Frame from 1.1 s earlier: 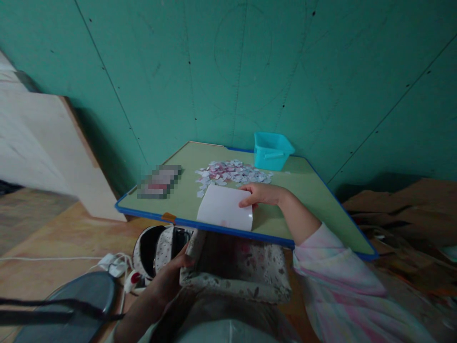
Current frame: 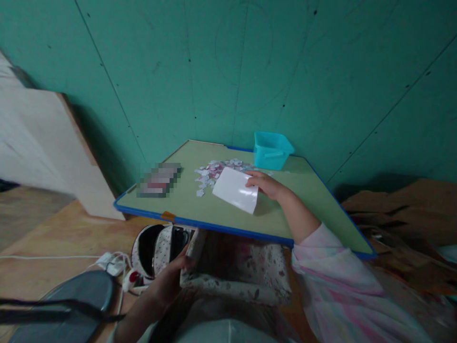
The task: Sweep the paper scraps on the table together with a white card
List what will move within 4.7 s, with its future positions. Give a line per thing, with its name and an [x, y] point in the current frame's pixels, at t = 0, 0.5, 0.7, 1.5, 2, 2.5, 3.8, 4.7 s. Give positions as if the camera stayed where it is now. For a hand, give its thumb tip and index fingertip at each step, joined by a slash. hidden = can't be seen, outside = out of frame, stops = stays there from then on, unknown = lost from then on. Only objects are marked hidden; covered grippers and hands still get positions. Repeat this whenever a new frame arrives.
white card: [236, 190] [253, 187] [254, 179] [250, 171] [251, 175] [251, 176] [249, 177] [260, 181]
right hand: [247, 184]/[241, 180] [264, 184]/[260, 184] [264, 178]/[262, 176] [258, 165]/[259, 167] [257, 165]/[258, 167] [257, 166]/[258, 167] [258, 167]/[259, 167] [263, 170]/[263, 169]

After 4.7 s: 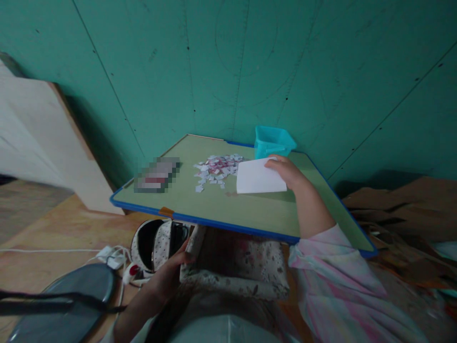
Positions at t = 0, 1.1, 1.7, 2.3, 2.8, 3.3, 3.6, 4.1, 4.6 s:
white card: [261, 176] [250, 182] [247, 177] [237, 189] [230, 194] [228, 193] [247, 188] [247, 190] [244, 193]
right hand: [264, 165]/[264, 164] [256, 173]/[254, 167] [256, 169]/[256, 165] [249, 183]/[246, 179] [242, 187]/[239, 185] [241, 186]/[239, 182] [253, 176]/[250, 169] [251, 178]/[248, 171] [249, 181]/[246, 173]

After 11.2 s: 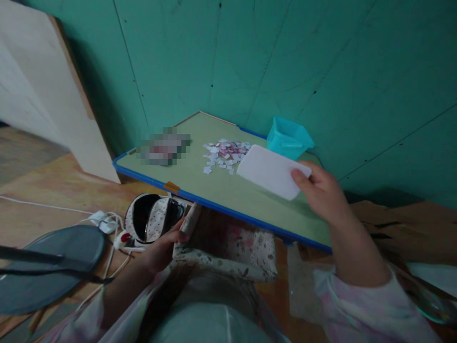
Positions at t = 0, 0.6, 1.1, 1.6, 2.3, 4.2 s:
white card: [273, 171] [249, 150] [249, 155] [249, 157] [255, 153] [272, 160]
right hand: [292, 173]/[285, 169] [260, 145]/[257, 144] [261, 147]/[259, 147] [261, 148]/[258, 148] [268, 145]/[265, 145] [287, 148]/[284, 149]

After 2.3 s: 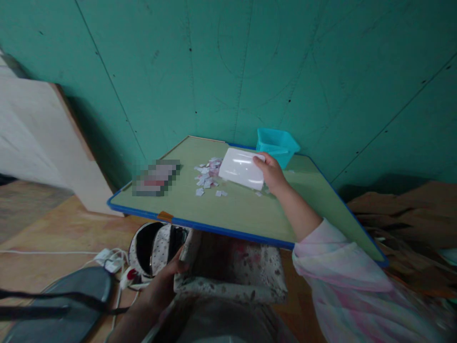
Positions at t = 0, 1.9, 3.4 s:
white card: [242, 168] [261, 171] [256, 176]
right hand: [252, 159]/[251, 159] [272, 157]/[271, 159] [265, 162]/[264, 162]

